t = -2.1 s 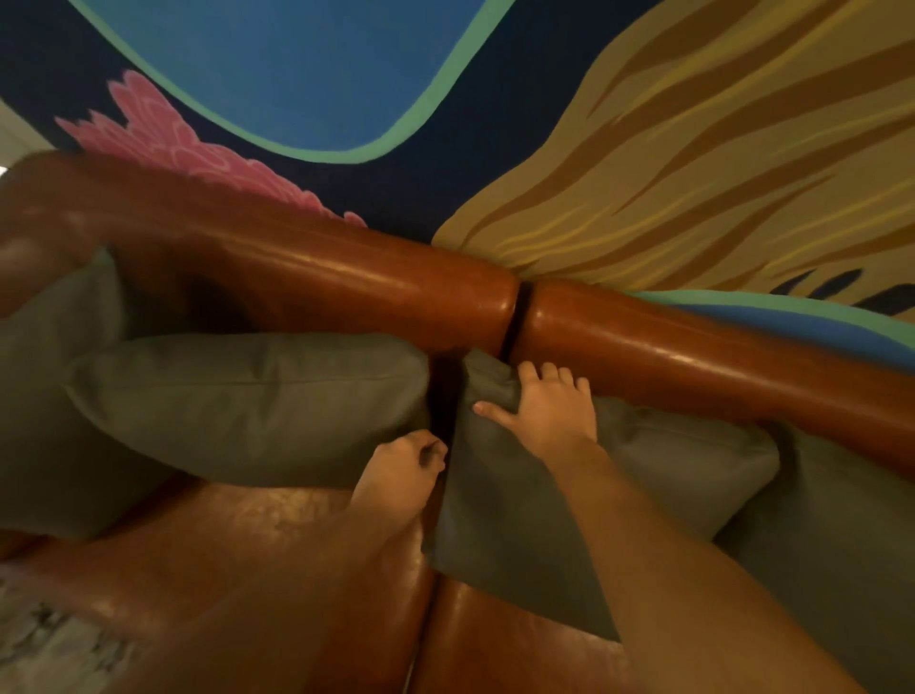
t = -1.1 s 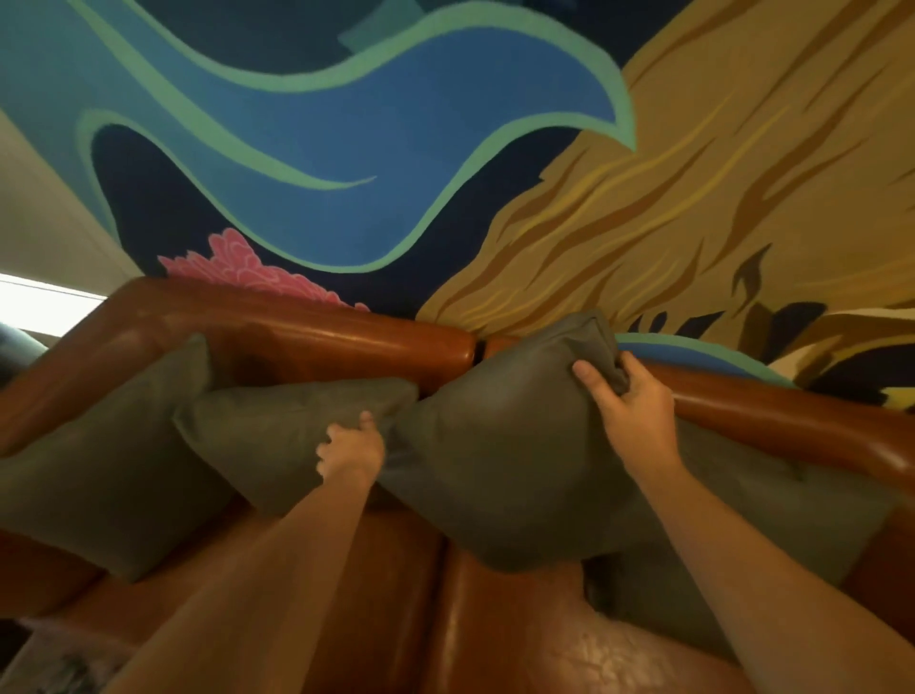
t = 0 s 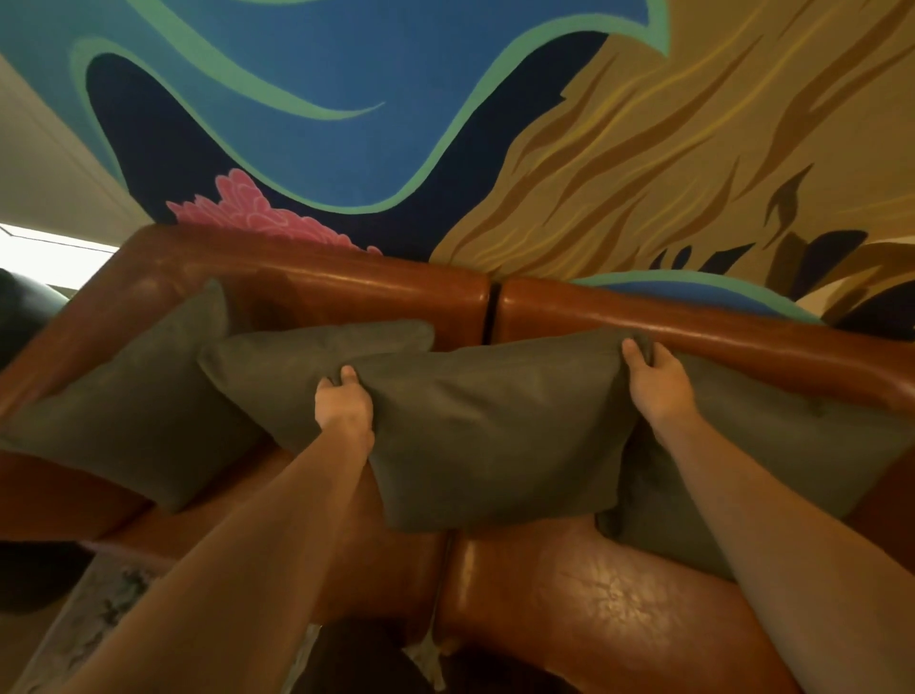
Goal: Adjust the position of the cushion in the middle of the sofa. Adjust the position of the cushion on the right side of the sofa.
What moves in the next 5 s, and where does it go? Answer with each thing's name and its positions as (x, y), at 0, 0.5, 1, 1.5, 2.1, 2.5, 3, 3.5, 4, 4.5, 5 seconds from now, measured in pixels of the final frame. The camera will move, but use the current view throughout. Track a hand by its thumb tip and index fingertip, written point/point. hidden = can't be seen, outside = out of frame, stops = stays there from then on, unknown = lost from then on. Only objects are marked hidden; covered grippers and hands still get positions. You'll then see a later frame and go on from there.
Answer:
gray-green cushion: (497, 429) (509, 427) (521, 412) (523, 408) (510, 402) stops
left hand: (341, 366)/(325, 377) (380, 366)/(371, 380) (409, 371)/(412, 371) (441, 360)/(438, 354) (500, 380)/(495, 390) (566, 404)/(553, 415) (696, 460)/(685, 465) (741, 467)/(727, 478) (709, 411)/(705, 396) (667, 383)/(658, 376) (631, 380)/(627, 380)
right hand: (631, 335)/(628, 339) (633, 354)/(644, 358) (642, 376)/(655, 376) (634, 362)/(651, 366) (614, 387)/(617, 394) (662, 449)/(661, 464) (827, 489)/(813, 502) (867, 517)/(859, 534) (833, 456)/(816, 477) (761, 385)/(763, 401) (685, 385)/(668, 369)

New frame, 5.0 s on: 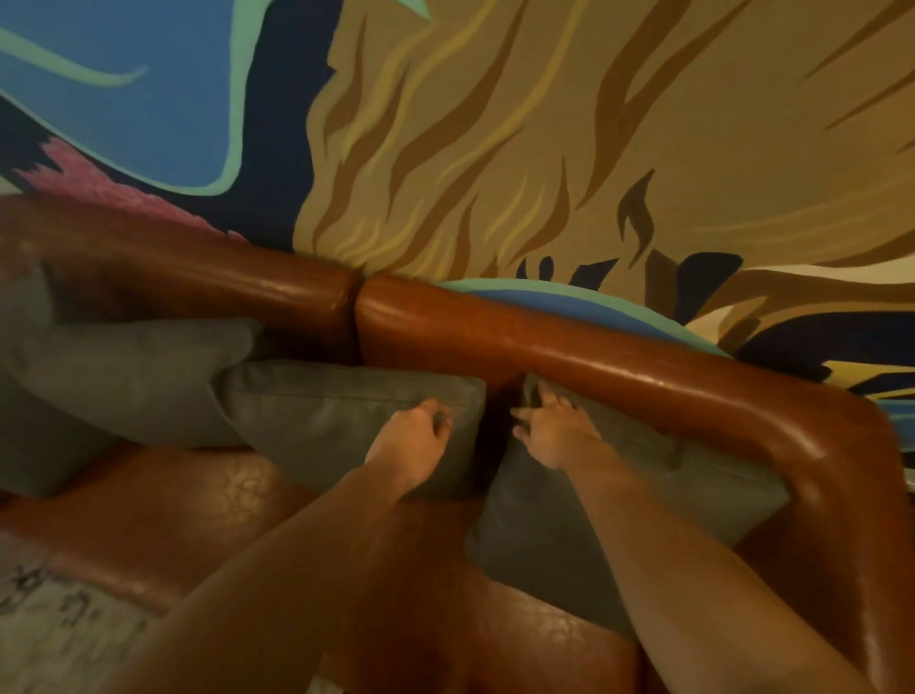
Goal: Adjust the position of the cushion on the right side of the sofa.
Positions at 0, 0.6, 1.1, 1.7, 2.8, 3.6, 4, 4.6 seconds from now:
gray-green cushion: (600, 501) (609, 526) (615, 569) (559, 543) (588, 563) (603, 535) (605, 514) (604, 517)
left hand: (443, 418)/(445, 416) (441, 452)/(444, 449) (427, 477)/(432, 480) (374, 501)/(346, 466) (477, 422)/(454, 406) (525, 413)/(506, 405) (538, 410)/(519, 415) (561, 394)/(539, 395)
right hand: (517, 423)/(513, 400) (534, 437)/(544, 413) (560, 488)/(570, 477) (784, 666)/(789, 661) outside/(851, 690) (803, 635)/(813, 642) (800, 607)/(821, 621) (807, 574)/(806, 598)

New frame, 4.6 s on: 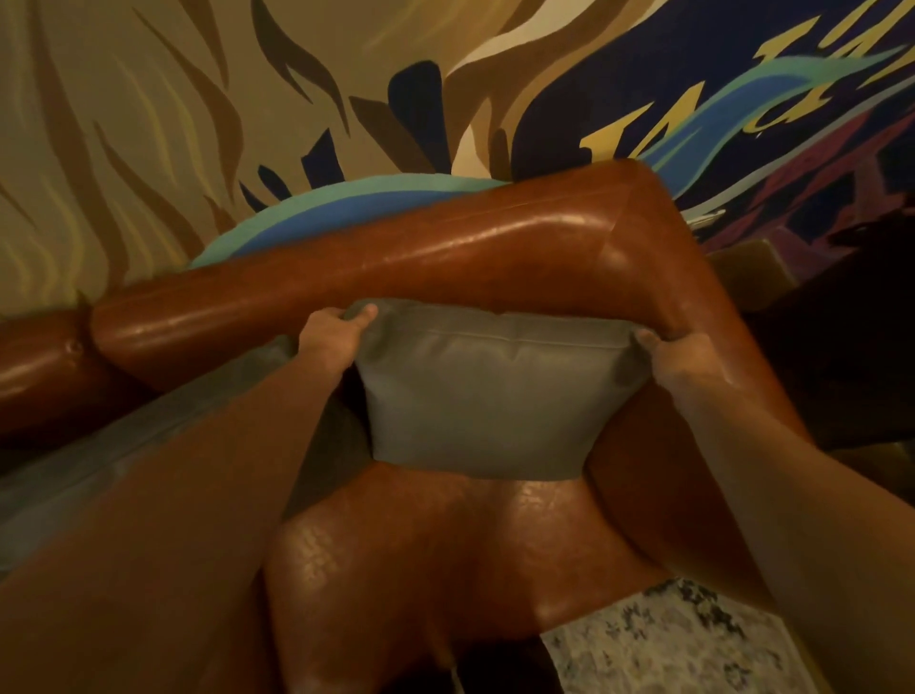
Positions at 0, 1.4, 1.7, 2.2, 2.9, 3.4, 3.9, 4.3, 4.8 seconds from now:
gray-green cushion: (157, 429) (157, 429) (157, 429) (157, 429) (157, 429) (157, 429) (157, 429) (198, 463) (219, 434)
gray-green cushion: (493, 391) (532, 399) (535, 401) (536, 403) (514, 411) stops
left hand: (370, 304)/(358, 319) (426, 282)/(423, 299) (420, 290)/(408, 293) (418, 286)/(415, 293) (207, 391)/(219, 404) outside outside outside outside
right hand: (641, 327)/(651, 346) (723, 420)/(722, 433) (730, 424)/(729, 437) (733, 439)/(734, 456) (494, 409)/(513, 438) (246, 390)/(286, 396) (247, 348)/(285, 329) (254, 347)/(297, 332) (324, 332)/(356, 320)

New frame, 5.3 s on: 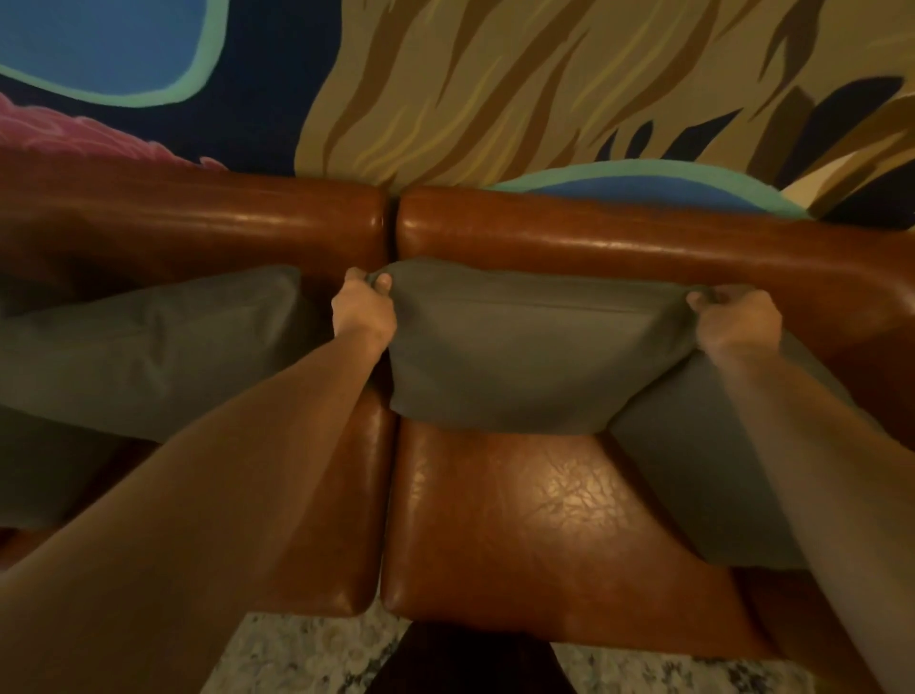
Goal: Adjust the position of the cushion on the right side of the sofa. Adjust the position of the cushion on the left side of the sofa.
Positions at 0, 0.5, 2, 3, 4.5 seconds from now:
gray-green cushion: (522, 348) (528, 357) (526, 364) (504, 357) (504, 357)
gray-green cushion: (157, 355) (157, 355) (157, 355) (157, 355) (216, 351)
left hand: (380, 273)/(371, 280) (394, 284)/(388, 293) (383, 288)/(370, 278) (27, 410)/(48, 406) outside
right hand: (695, 295)/(707, 298) (691, 316)/(701, 321) (709, 300)/(719, 299) (264, 305)/(289, 312) (263, 266)/(316, 271)

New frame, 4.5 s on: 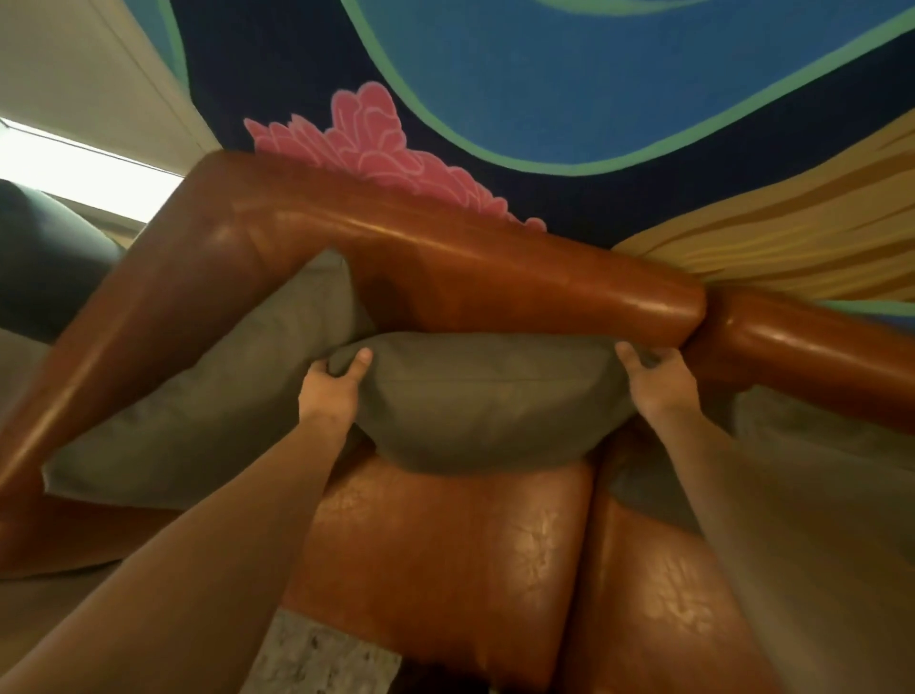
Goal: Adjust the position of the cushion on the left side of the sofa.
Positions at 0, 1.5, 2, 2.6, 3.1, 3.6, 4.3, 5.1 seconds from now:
gray-green cushion: (489, 398) (549, 402) (539, 403) (519, 414) stops
gray-green cushion: (222, 401) (222, 401) (222, 401) (222, 401) (222, 401) (305, 387) (329, 392) (356, 373)
left hand: (364, 347)/(340, 359) (438, 301)/(433, 316) (429, 302)/(414, 318) (389, 318)/(391, 328) (241, 416)/(253, 415) (30, 446)/(47, 440) (56, 445)/(80, 455) (82, 375)/(101, 380)
right hand: (623, 343)/(649, 353) (718, 380)/(735, 389) (705, 383)/(717, 392) (618, 344)/(624, 361) (435, 355)/(447, 365) (295, 287)/(316, 297) (331, 259)/(352, 256) (385, 257)/(400, 261)

